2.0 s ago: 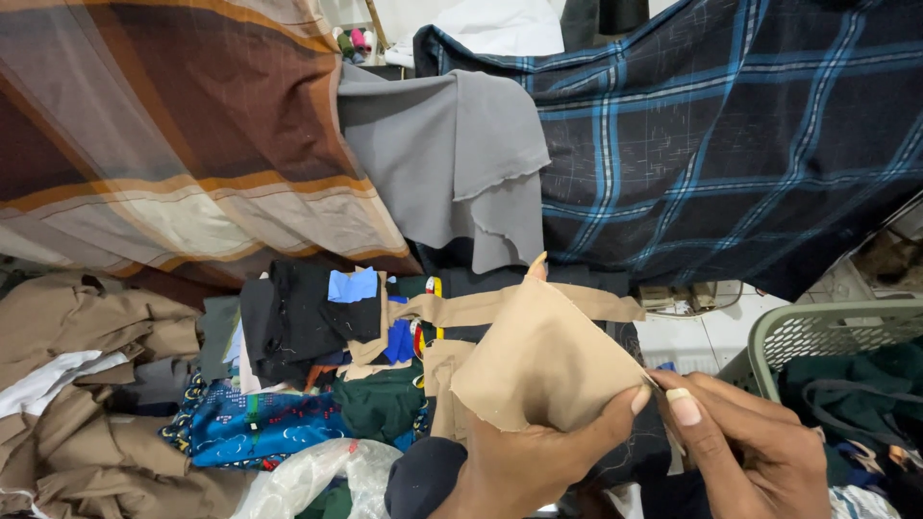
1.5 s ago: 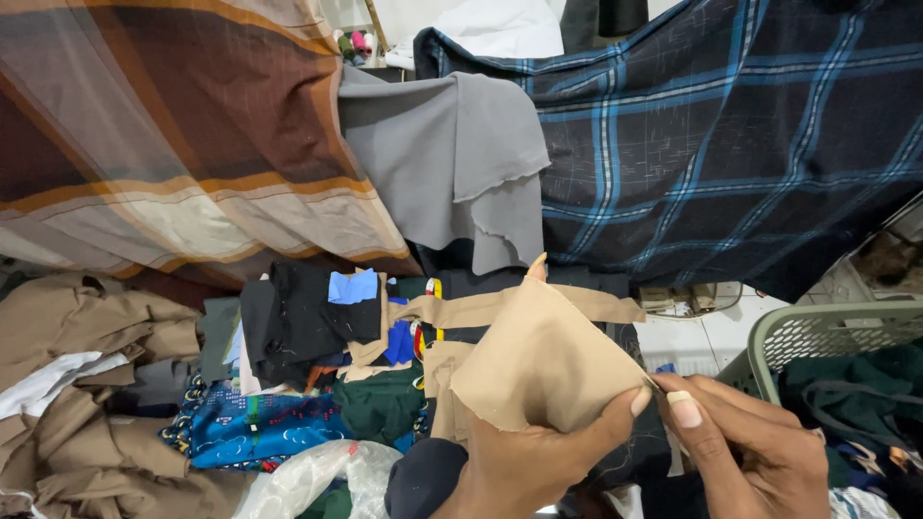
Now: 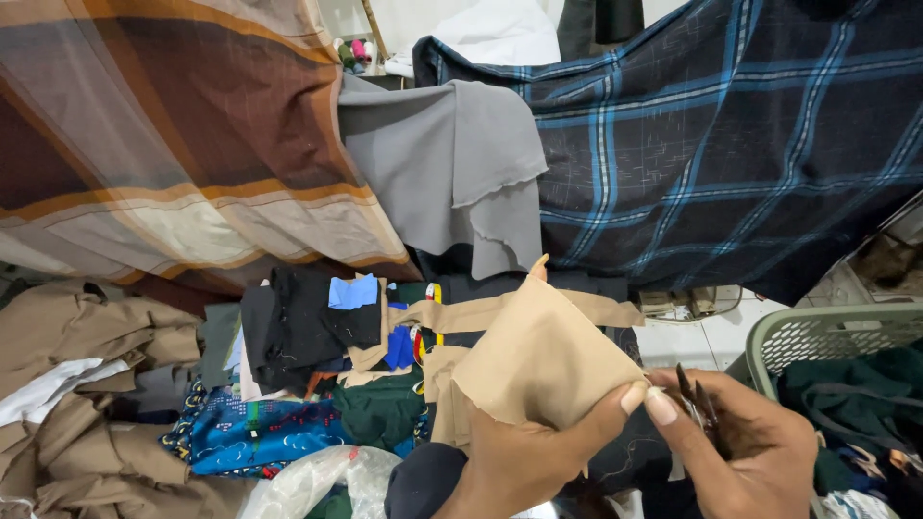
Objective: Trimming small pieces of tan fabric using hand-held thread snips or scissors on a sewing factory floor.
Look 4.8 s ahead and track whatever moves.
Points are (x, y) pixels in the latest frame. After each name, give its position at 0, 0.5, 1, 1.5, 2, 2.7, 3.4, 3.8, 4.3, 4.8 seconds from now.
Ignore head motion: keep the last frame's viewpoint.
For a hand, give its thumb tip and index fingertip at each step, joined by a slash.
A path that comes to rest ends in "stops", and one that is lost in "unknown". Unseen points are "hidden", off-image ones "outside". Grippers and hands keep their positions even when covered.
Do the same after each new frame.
tan fabric piece: (545, 356) (545, 357) (549, 359) (555, 358) (560, 358) stops
metal thread snips: (698, 407) (701, 414) (680, 410) (668, 407) (669, 403) (667, 398) (665, 398) (665, 398) (661, 389) (667, 399)
left hand: (622, 395)/(538, 271) (611, 392)/(543, 278) (617, 400)/(544, 276) (628, 398)/(572, 295) (632, 402)/(562, 279) stops
right hand: (660, 405)/(651, 385) (661, 412)/(660, 393) (707, 395)/(648, 374) (684, 395)/(643, 375) (685, 395)/(647, 376) (683, 393)/(650, 381) (682, 395)/(651, 381) (682, 395)/(653, 381) (679, 398)/(661, 383) (685, 394)/(651, 379)

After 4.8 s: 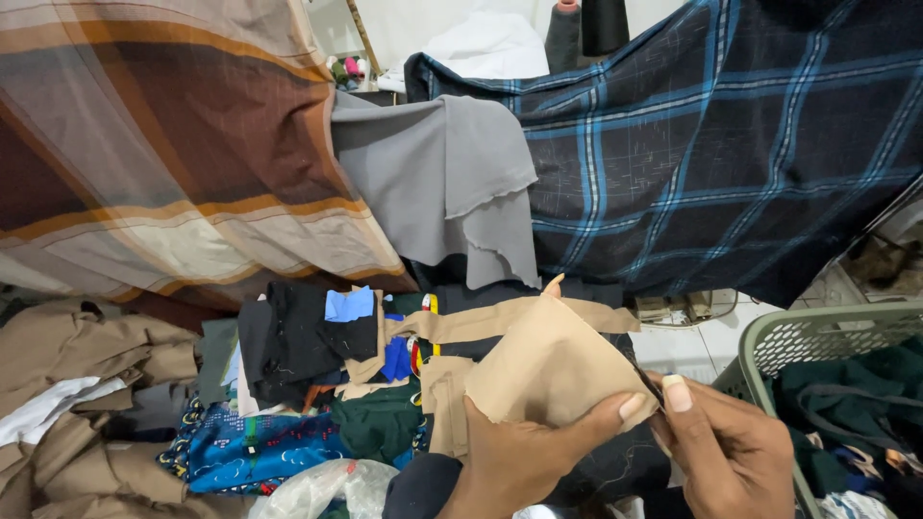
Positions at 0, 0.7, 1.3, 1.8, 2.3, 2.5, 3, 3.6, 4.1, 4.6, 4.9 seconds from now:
metal thread snips: (659, 401) (657, 391) (657, 391) (657, 393) (684, 411) (688, 411) (683, 423) (659, 402) (658, 397) stops
left hand: (626, 406)/(554, 291) (631, 412)/(573, 296) (634, 412)/(575, 296) (636, 417)/(580, 303) (623, 409)/(570, 297) (608, 397)/(565, 302) (598, 395)/(557, 310) (615, 405)/(583, 366) (617, 406)/(598, 373) (620, 402)/(596, 347) (622, 406)/(588, 334)
right hand: (676, 395)/(643, 382) (677, 399)/(650, 386) (676, 403)/(655, 390) (674, 402)/(660, 389) (650, 412)/(645, 392) (656, 412)/(652, 400) (645, 424)/(648, 412) (676, 407)/(642, 382) (677, 402)/(647, 378) (678, 405)/(650, 386) (676, 406)/(652, 388)

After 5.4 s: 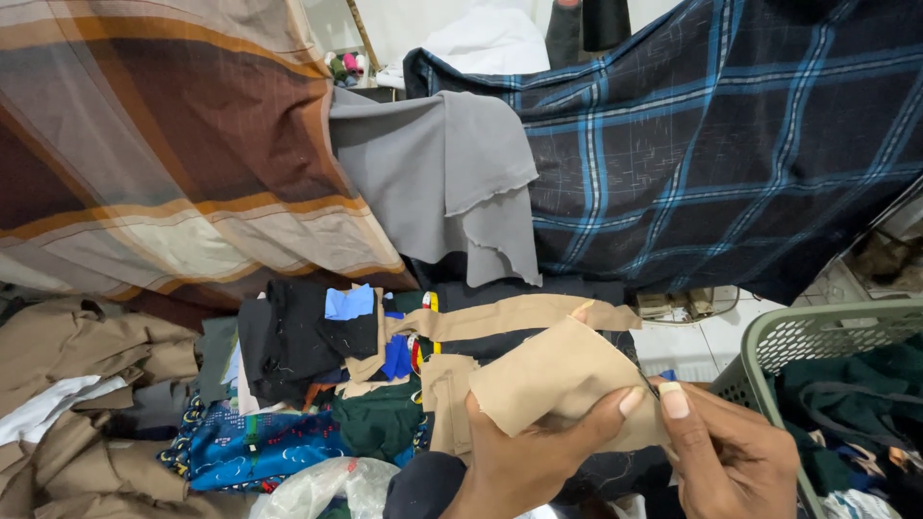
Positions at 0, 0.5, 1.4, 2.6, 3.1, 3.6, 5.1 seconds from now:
metal thread snips: (655, 394) (663, 396) (690, 407) (658, 402) stops
left hand: (623, 405)/(588, 335) (617, 393)/(586, 332) (598, 393)/(561, 327) (615, 401)/(585, 359) (617, 402)/(574, 319) (613, 403)/(587, 365) (627, 415)/(592, 329)
right hand: (676, 408)/(659, 390) (665, 424)/(648, 394) (723, 390)/(659, 369) (677, 403)/(648, 387) (674, 403)/(650, 388) (673, 402)/(655, 388) (678, 406)/(659, 389)

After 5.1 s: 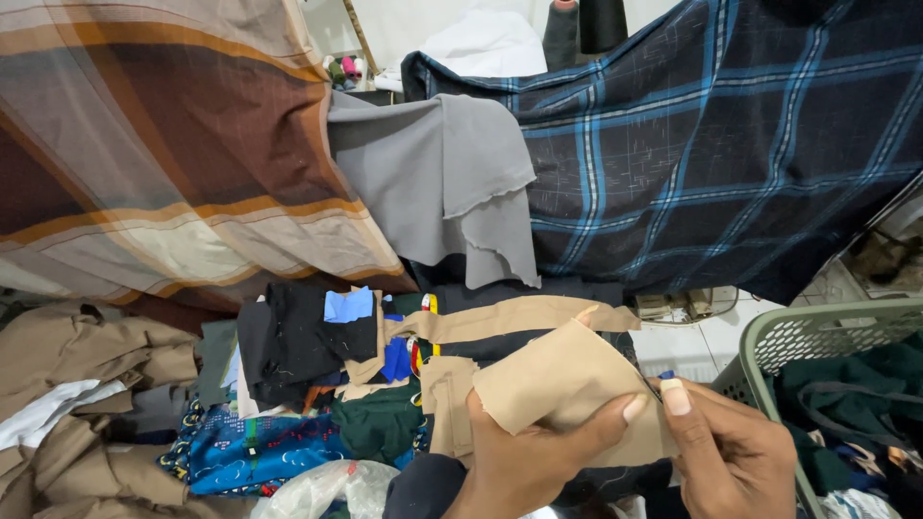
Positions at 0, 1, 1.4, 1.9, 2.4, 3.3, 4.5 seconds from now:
left hand: (626, 413)/(591, 327) (627, 416)/(590, 324) (628, 416)/(600, 346) (630, 415)/(600, 343) (628, 416)/(596, 336) (629, 417)/(598, 342) (635, 427)/(610, 363)

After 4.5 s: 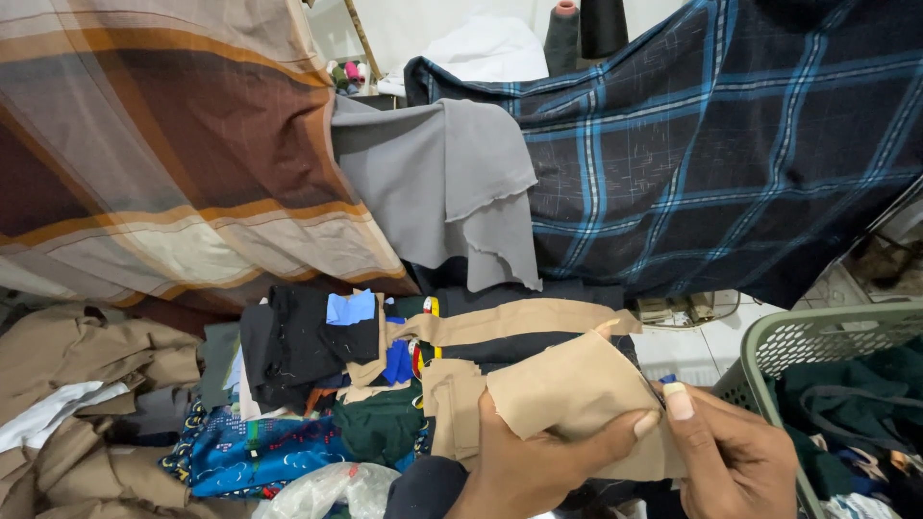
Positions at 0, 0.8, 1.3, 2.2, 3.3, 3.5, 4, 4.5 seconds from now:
tan fabric piece: (583, 398) (585, 399) (584, 399) (564, 385) (579, 393) stops
metal thread snips: (659, 396) (658, 395) (659, 395) (693, 436) (658, 407) stops
left hand: (637, 426)/(611, 362) (633, 430)/(611, 380) (634, 427)/(611, 375) (587, 404)/(528, 361) (616, 415)/(589, 380) stops
right hand: (679, 413)/(659, 399) (676, 409)/(661, 401) (683, 411)/(662, 397) (651, 436)/(659, 430) (673, 419)/(649, 395) (673, 419)/(650, 397) (674, 419)/(651, 397) (673, 416)/(659, 394)

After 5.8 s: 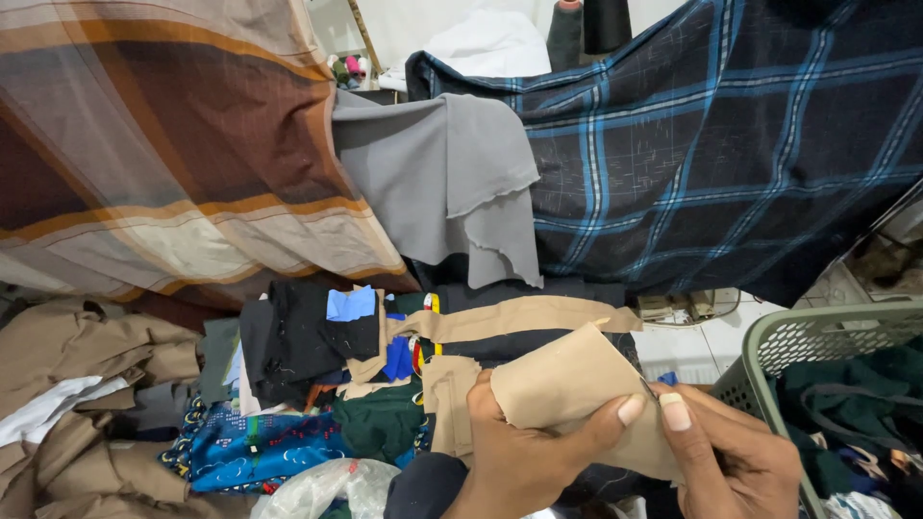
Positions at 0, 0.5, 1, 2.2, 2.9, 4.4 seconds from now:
tan fabric piece: (583, 391) (584, 391) (591, 397) (594, 397) (608, 399) (578, 374)
metal thread snips: (655, 398) (660, 402) (661, 400) (665, 397) (735, 404) (715, 421)
left hand: (625, 414)/(603, 381) (621, 414)/(601, 381) (631, 420)/(606, 385) (631, 420)/(610, 386) (638, 431)/(600, 389) (555, 360)/(562, 352)
right hand: (673, 415)/(661, 394) (679, 419)/(658, 393) (680, 414)/(659, 391) (681, 413)/(663, 387) (694, 394)/(680, 395) (669, 423)/(667, 424)

